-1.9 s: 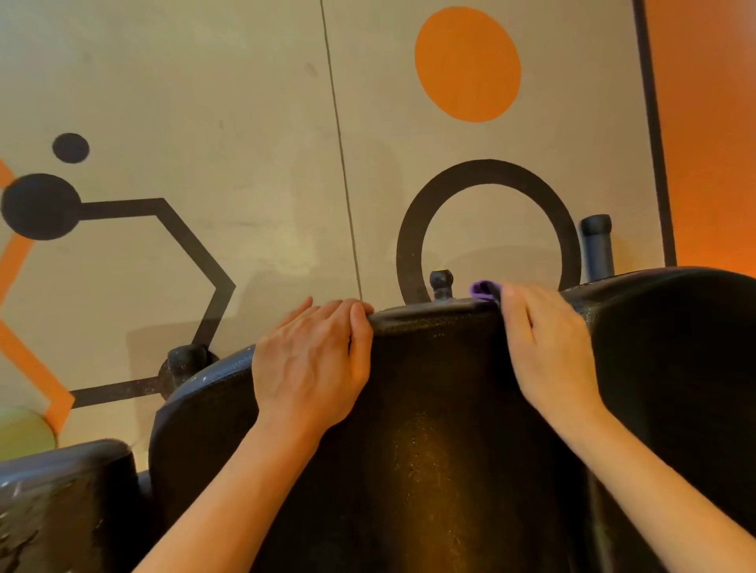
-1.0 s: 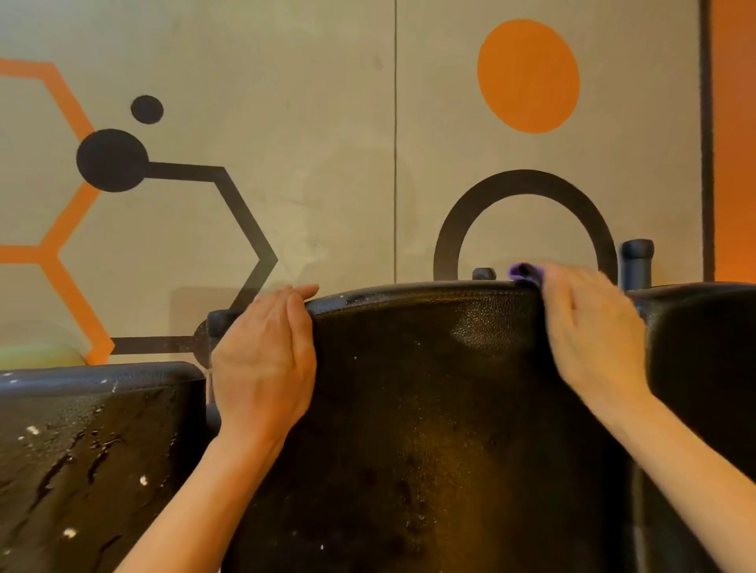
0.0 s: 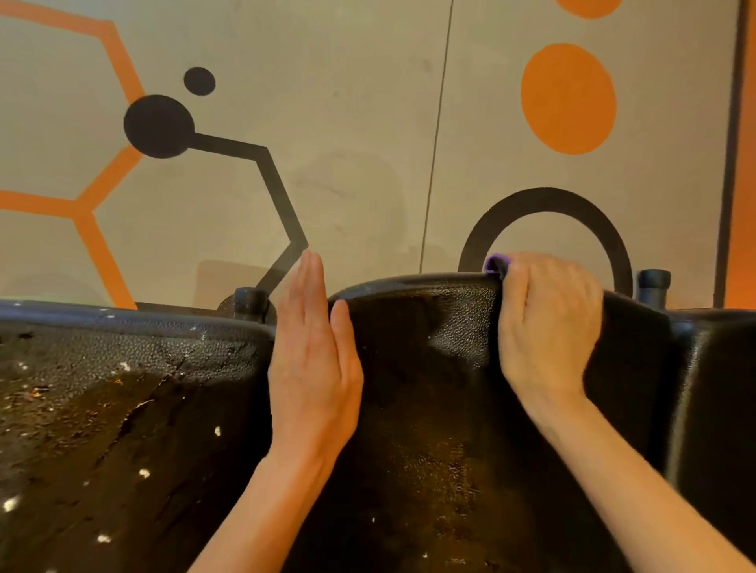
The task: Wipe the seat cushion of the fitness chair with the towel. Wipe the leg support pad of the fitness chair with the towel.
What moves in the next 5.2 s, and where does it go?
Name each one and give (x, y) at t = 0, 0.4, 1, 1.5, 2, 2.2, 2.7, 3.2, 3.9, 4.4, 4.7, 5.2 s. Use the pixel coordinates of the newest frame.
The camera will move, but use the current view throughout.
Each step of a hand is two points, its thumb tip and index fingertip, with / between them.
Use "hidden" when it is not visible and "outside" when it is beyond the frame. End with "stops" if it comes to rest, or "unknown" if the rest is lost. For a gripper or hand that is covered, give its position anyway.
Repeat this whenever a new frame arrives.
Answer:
purple towel with black trim: (506, 263) (548, 275) (341, 295) (331, 353) (315, 452) (344, 458) (460, 522) (417, 572) outside (259, 438) (226, 536) (239, 522)
left hand: (341, 300)/(315, 246) (338, 310)/(313, 263) (272, 331)/(275, 261) (240, 382)/(245, 302) (239, 475)/(265, 396) (253, 495)/(278, 419) (259, 501)/(280, 426) (246, 558)/(257, 474) (174, 572)/(199, 485) (130, 491)/(143, 402) (129, 486)/(141, 398) (129, 482)/(141, 394)
right hand: (519, 256)/(500, 269) (517, 302)/(547, 256) (301, 294)/(319, 300) (306, 391)/(289, 355) (291, 492)/(283, 439) (322, 502)/(332, 444) (405, 536)/(456, 497) outside/(406, 555) outside (249, 456)/(278, 412) (213, 568)/(257, 511) (230, 541)/(264, 487)

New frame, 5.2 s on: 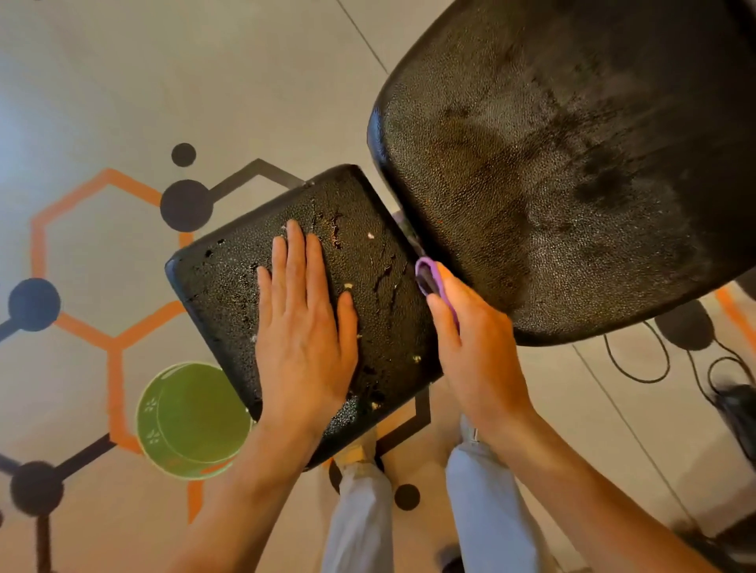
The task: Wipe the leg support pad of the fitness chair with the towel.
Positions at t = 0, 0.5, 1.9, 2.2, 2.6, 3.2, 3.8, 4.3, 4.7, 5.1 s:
purple towel with black trim: (432, 284) (480, 356) (410, 275) (375, 296) (408, 250) (310, 293) (347, 197) (292, 264) (324, 261) (348, 277)
left hand: (342, 287)/(306, 232) (344, 288)/(307, 232) (272, 289)/(252, 233) (271, 291)/(253, 233) (269, 287)/(256, 226) (237, 262)/(233, 208) (236, 263)/(234, 208) (235, 261)/(235, 209) (234, 262)/(237, 209) (201, 268)/(213, 208)
right hand: (436, 290)/(431, 257) (476, 364)/(474, 318) (386, 299)/(408, 252) (344, 325)/(363, 276) (373, 273)/(405, 228) (277, 332)/(290, 275) (313, 219)/(342, 171) (269, 306)/(273, 251) (292, 294)/(317, 242) (313, 287)/(360, 246)

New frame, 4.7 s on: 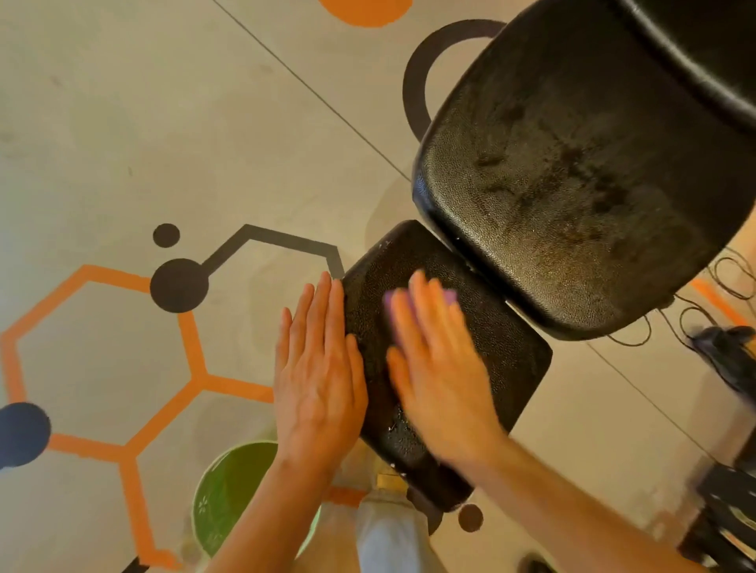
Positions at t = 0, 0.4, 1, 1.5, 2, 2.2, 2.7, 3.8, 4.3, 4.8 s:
purple towel with black trim: (419, 308) (448, 317) (362, 347) (338, 339) (341, 341) (458, 467) (466, 381) (337, 279) (380, 247) (308, 297)
left hand: (346, 330)/(331, 280) (325, 342)/(316, 285) (312, 354)/(310, 298) (292, 358)/(294, 304) (297, 359)/(296, 302) (301, 359)/(289, 298) (327, 352)/(314, 296) (317, 342)/(291, 288) (310, 356)/(257, 303) (299, 368)/(247, 321)
right hand: (400, 346)/(405, 293) (420, 334)/(447, 287) (332, 376)/(348, 319) (316, 375)/(323, 317) (319, 382)/(325, 325) (436, 505)/(439, 435) (445, 408)/(452, 354) (323, 308)/(316, 294) (378, 214)/(379, 233) (284, 310)/(287, 322)

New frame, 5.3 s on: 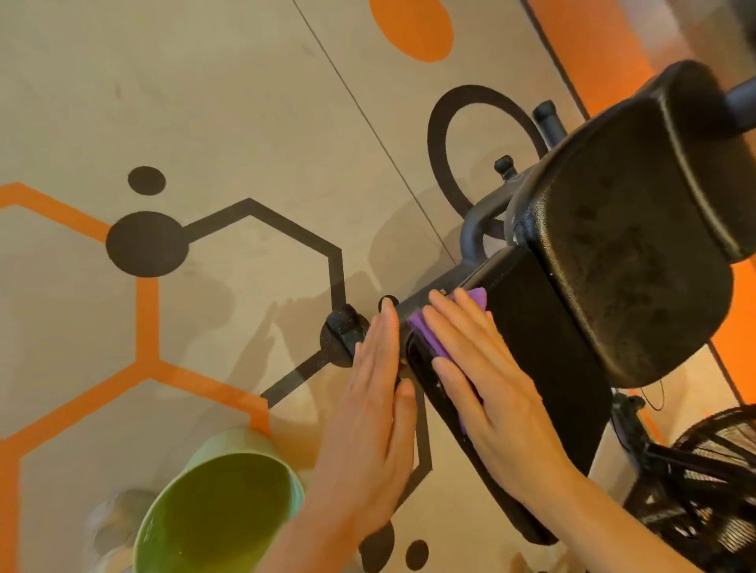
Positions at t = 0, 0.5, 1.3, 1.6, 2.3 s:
purple towel with black trim: (449, 321) (489, 402) (493, 443) (484, 421) (492, 433)
left hand: (416, 376)/(393, 304) (408, 366)/(423, 307) (398, 374)/(431, 320) (403, 378)/(428, 318) (441, 390)/(456, 341)
right hand: (436, 354)/(425, 299) (465, 429)/(476, 373) (472, 482)/(465, 420) (470, 457)/(455, 402) (461, 455)/(471, 406)

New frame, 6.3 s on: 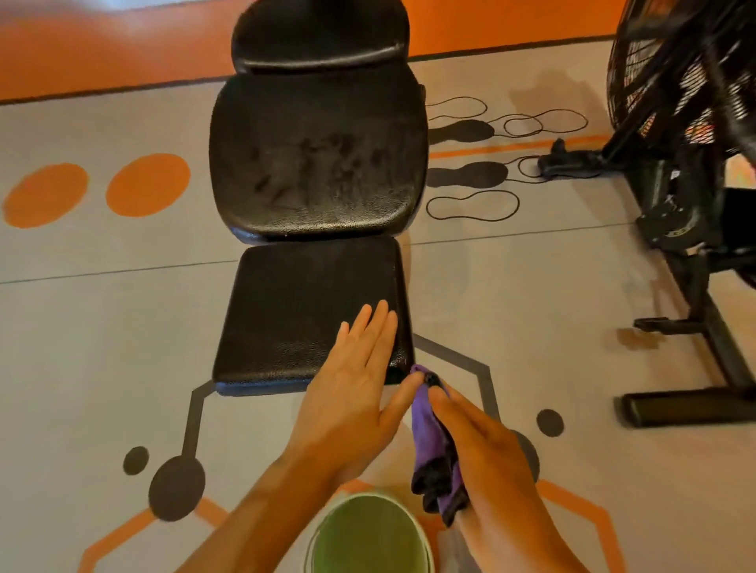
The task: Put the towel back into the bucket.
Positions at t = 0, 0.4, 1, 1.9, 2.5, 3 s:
purple towel with black trim: hidden hidden outside outside (428, 551) (410, 542)

